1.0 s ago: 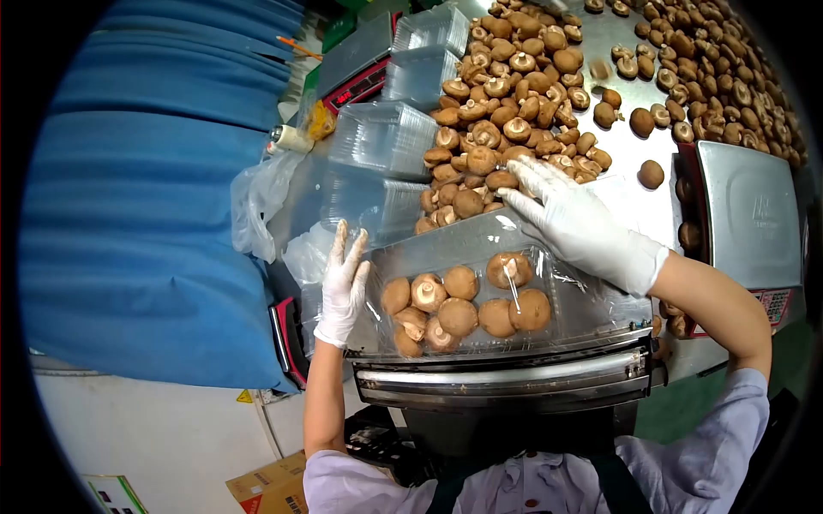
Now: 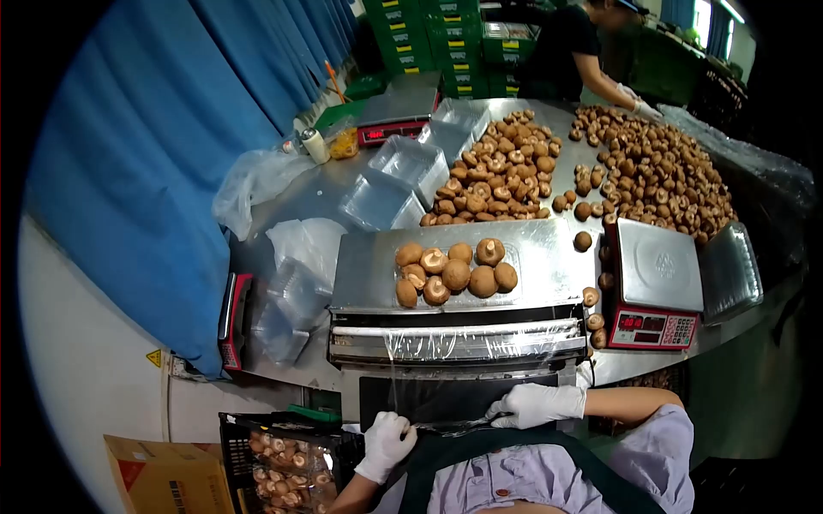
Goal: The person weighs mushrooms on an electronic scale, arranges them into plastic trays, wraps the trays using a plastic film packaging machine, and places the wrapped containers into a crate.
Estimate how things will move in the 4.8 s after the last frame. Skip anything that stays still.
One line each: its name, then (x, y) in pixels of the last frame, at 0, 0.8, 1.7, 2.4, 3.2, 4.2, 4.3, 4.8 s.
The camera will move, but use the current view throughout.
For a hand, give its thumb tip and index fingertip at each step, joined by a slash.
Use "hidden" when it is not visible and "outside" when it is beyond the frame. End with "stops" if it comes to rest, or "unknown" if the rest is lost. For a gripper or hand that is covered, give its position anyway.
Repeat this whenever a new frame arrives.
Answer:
clear plastic wrapping film: (463, 379) (466, 408) (458, 343) (458, 343) (458, 343) (458, 343) (458, 343) (462, 336)
brown mushroom: (460, 253) hidden (689, 366) hidden hidden hidden hidden hidden
brown mushroom with pale stem: hidden hidden hidden hidden (470, 167) (434, 266) stops
left hand: (411, 428)/(404, 432) (397, 469)/(396, 469) (420, 468)/(409, 471) (414, 462)/(408, 463) (432, 489)/(431, 496) (393, 414)/(390, 423) (379, 390)/(377, 388) (380, 345)/(382, 341)
right hand: (493, 426)/(490, 416) (435, 261)/(436, 252) (690, 366)/(693, 357) (609, 244)/(605, 237) (474, 172)/(465, 164) (522, 277)/(512, 260) (538, 300)/(524, 286) (540, 342)/(538, 340)

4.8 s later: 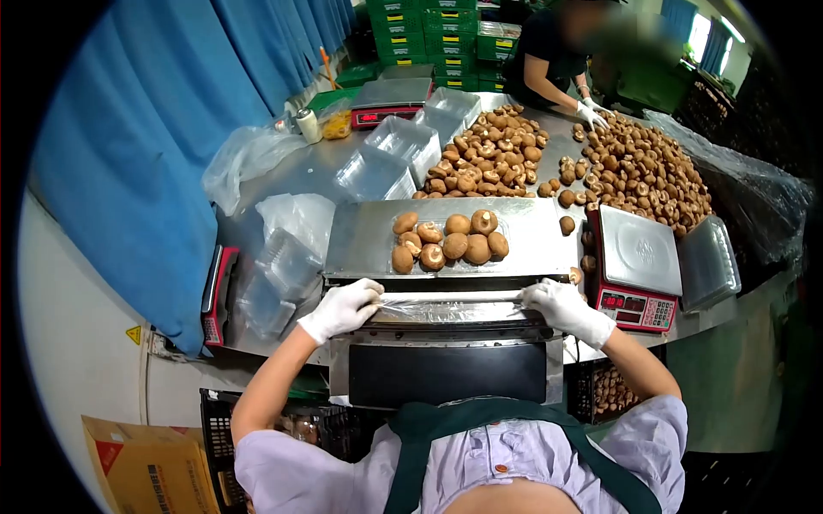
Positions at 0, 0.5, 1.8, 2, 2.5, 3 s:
clear plastic tray of mushrooms: (449, 240) (449, 240) (450, 243) (451, 243) (461, 300) (456, 376)
clear plastic wrapping film: (450, 307) (447, 238) (447, 250) (449, 248) (458, 300) (453, 370)
brown mushroom with pale stem: (430, 231) (430, 231) (434, 232) (433, 233) (439, 294) (435, 374)
left hand: (373, 308)/(375, 304) (306, 225)/(308, 219) (389, 237)/(391, 244) (391, 234)/(393, 247) (383, 298)/(386, 308) (393, 377)/(391, 383)
right hand: (530, 308)/(527, 306) (575, 214)/(577, 211) (507, 224)/(517, 227) (514, 225)/(520, 230) (539, 288)/(535, 290) (519, 360)/(523, 362)

